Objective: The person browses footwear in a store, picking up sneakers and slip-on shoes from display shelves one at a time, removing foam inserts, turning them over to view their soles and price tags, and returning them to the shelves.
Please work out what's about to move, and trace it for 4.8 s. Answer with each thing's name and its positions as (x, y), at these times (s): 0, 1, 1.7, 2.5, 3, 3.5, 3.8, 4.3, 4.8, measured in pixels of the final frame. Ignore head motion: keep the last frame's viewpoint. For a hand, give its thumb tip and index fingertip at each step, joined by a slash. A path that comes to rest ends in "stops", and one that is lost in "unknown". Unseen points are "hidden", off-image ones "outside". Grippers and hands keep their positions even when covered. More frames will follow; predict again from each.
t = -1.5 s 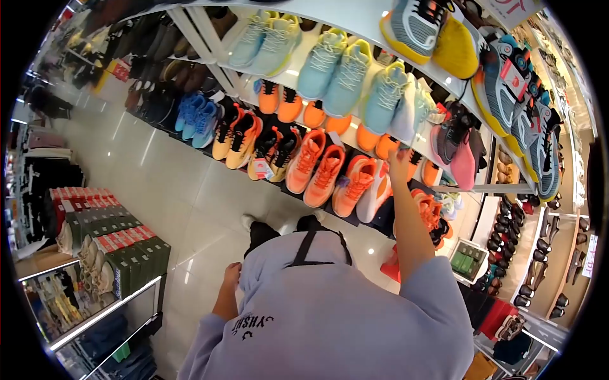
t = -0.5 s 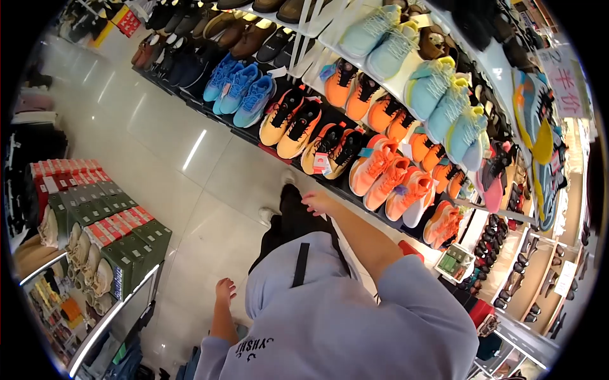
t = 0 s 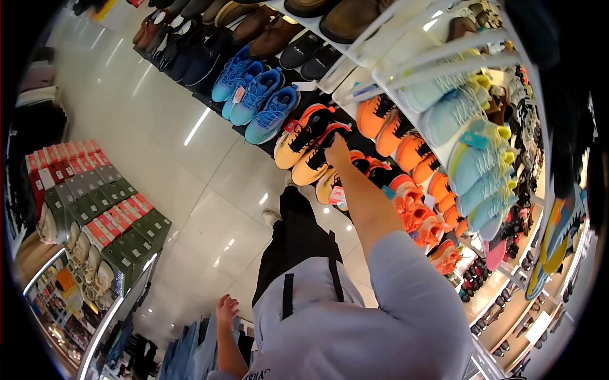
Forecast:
orange sneaker with black laces: (317, 157) (209, 249) (103, 300) (42, 240) (28, 202) hidden hidden hidden hidden
left hand: (229, 298)/(228, 296) (167, 238)/(189, 209) (90, 285)/(97, 272) (42, 236)/(44, 216) (28, 205)/(29, 185) unknown
right hand: (327, 146)/(334, 136) (261, 276)/(276, 271) (97, 306)/(108, 305) (32, 234)/(25, 223) (24, 182)/(24, 186) unknown

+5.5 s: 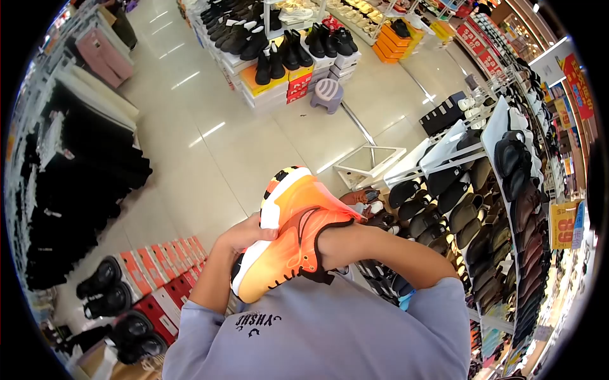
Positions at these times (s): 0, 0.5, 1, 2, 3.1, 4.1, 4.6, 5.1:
orange sneaker with black laces: (288, 233) (242, 153) (290, 58) (370, 22) (383, 34) (318, 82) (298, 121) (340, 134)
white foam shoe insert: hidden (267, 169) (408, 91) (420, 83) (400, 59) (311, 130) (278, 157) (337, 160)
left hand: (278, 235)/(284, 209) (228, 150)/(246, 142) (279, 40)/(300, 50) (373, 8)/(382, 24) (374, 16)/(393, 42) (312, 66)/(333, 97) (292, 103)/(313, 133) (342, 117)/(355, 146)
right hand: (308, 256)/(296, 247) (272, 185)/(267, 156) (414, 116)/(439, 93) (425, 93)/(440, 85) (388, 51)/(417, 63) (281, 120)/(316, 161) (257, 162)/(282, 183) (326, 149)/(341, 175)

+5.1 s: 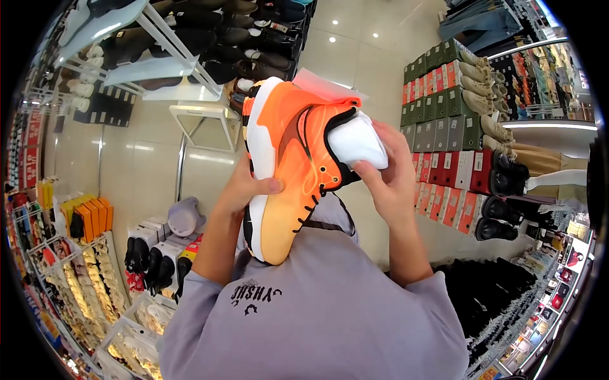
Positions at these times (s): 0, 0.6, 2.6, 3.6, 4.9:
orange sneaker with black laces: (290, 166) (283, 104) (395, 16) outside outside
left hand: (282, 181)/(274, 141) (265, 110)/(276, 75) (417, 19)/(413, 4) outside outside
right hand: (358, 160)/(371, 125) (333, 111)/(324, 103) (452, 6)/(448, 5) outside outside

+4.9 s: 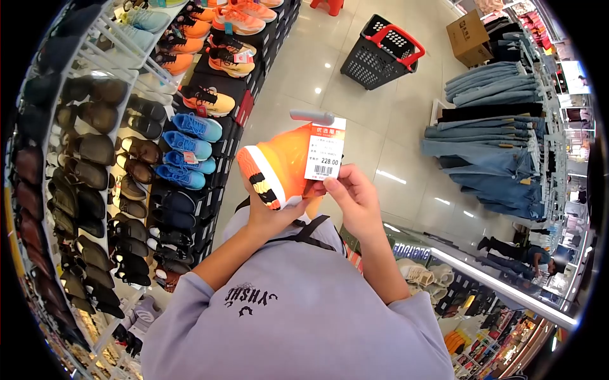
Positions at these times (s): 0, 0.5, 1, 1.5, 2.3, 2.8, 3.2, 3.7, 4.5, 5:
orange sneaker with black laces: (281, 166) (251, 60) (222, 35) (244, 60) (205, 70) (209, 77) stops
light blue sneaker with yellow lining: (149, 19) (149, 19) (149, 19) (149, 19) (149, 19) (149, 19) (149, 19) (149, 19) (147, 10) (196, 51)
left hand: (305, 203)/(278, 164) (269, 71)/(223, 47) (234, 29)/(197, 44) (233, 62)/(240, 62) (300, 180)/(304, 185) (297, 190)/(301, 195) (264, 163)/(270, 167) (257, 133)/(262, 137) (281, 125)/(287, 127) (218, 93)/(219, 103)
right hand: (329, 181)/(324, 177) (279, 31)/(275, 35) (255, 21)/(252, 10) (270, 37)/(254, 31) (210, 69)/(214, 71) (227, 82)/(235, 84) (243, 63)/(247, 66) (157, 12)/(162, 26) (158, 5)/(170, 8) (228, 33)/(242, 39)

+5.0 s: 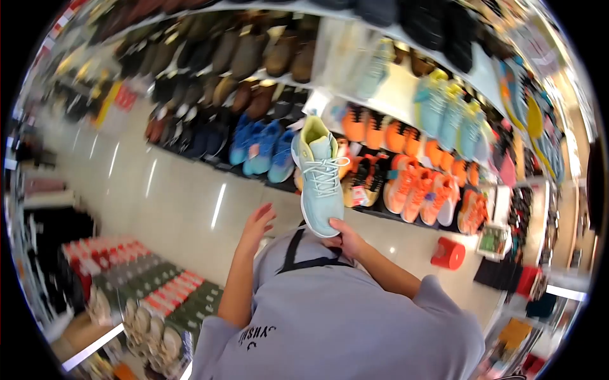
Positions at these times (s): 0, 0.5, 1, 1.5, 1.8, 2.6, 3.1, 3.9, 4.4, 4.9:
light blue sneaker with yellow lining: (321, 178) (186, 263) (165, 283) (124, 250) (102, 228) (73, 227) (65, 225) (57, 180) (44, 183) (41, 153)
left hand: (271, 210)/(271, 204) (152, 276)/(164, 251) (142, 285)/(148, 267) (105, 258)/(112, 246) (86, 235)/(90, 229) (61, 239)/(66, 224) (56, 230)/(63, 222) (47, 185)/(49, 185) (39, 184)/(42, 177) (38, 161)/(40, 150)
right hand: (334, 216)/(329, 229) (207, 299)/(226, 289) (158, 283)/(171, 285) (117, 221)/(112, 207) (99, 223)/(107, 217) (71, 202)/(66, 193) (57, 217)/(57, 216) (54, 176)/(56, 171) (61, 151)/(65, 146) (37, 146)/(37, 145)

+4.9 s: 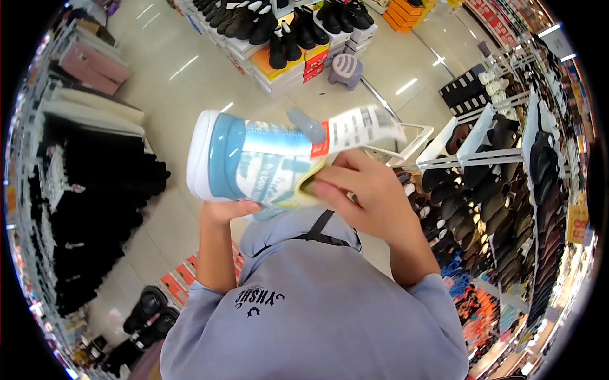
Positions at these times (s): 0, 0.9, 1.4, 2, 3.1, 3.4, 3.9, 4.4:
light blue sneaker with yellow lining: (262, 163) (359, 64) (417, 48) (420, 18) (443, 38) (430, 67) (437, 123) (456, 212)
left hand: (258, 215)/(250, 141) (359, 87)/(339, 61) (413, 58)/(396, 46) (414, 18)/(409, 20) (433, 42)/(449, 32) (412, 63)/(444, 53) (415, 124)/(456, 105) (437, 204)/(481, 202)
right hand: (326, 189)/(321, 179) (419, 83)/(398, 56) (455, 71)/(444, 49) (450, 37)/(442, 25) (469, 66)/(471, 72) (479, 101)/(476, 106) (414, 142)/(422, 148) (430, 260)/(432, 258)

